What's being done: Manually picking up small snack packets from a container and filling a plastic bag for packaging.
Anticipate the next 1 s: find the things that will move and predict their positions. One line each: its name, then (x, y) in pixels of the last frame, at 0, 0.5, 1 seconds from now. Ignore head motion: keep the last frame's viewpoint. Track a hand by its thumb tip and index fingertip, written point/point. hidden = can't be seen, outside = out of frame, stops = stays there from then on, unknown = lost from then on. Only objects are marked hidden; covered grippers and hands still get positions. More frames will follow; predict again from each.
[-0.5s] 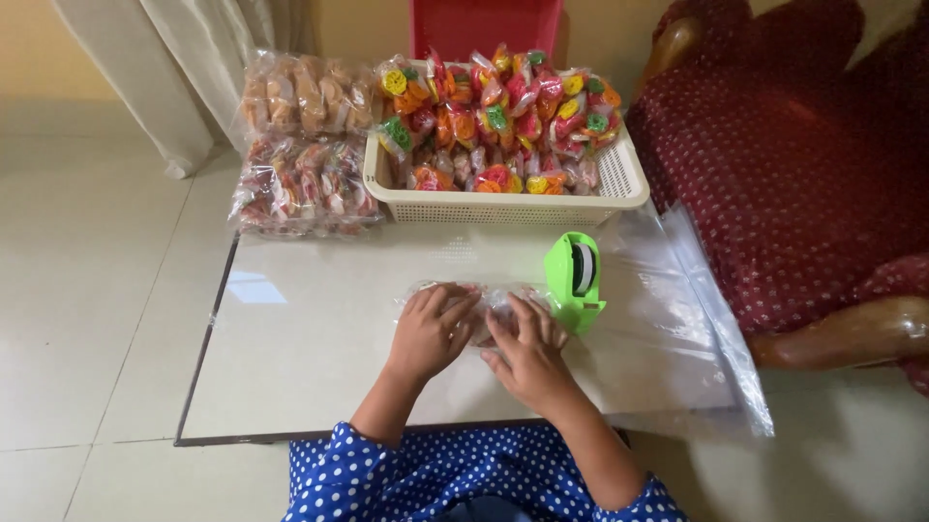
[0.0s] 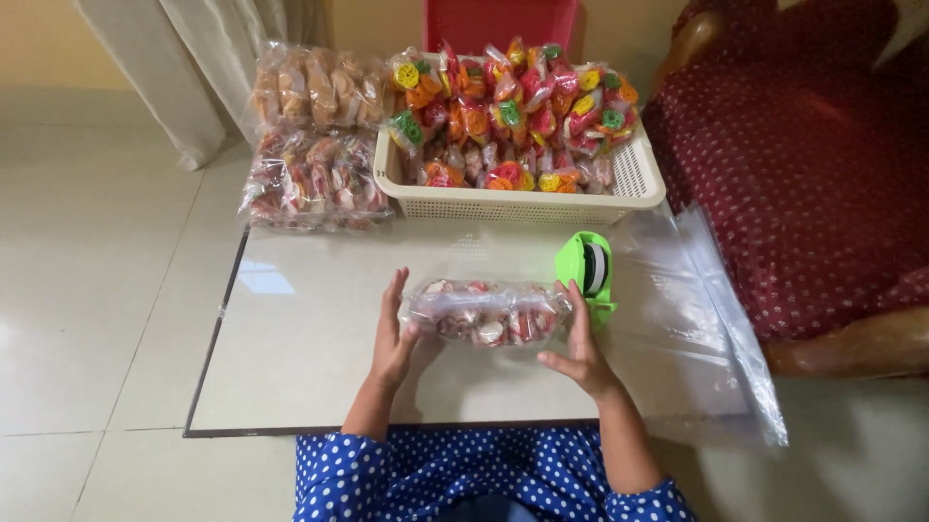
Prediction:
left hand: (418, 327)/(397, 272) (432, 281)/(426, 301) (416, 294)/(398, 283)
right hand: (541, 360)/(572, 281) (536, 305)/(557, 269) (511, 310)/(518, 300)

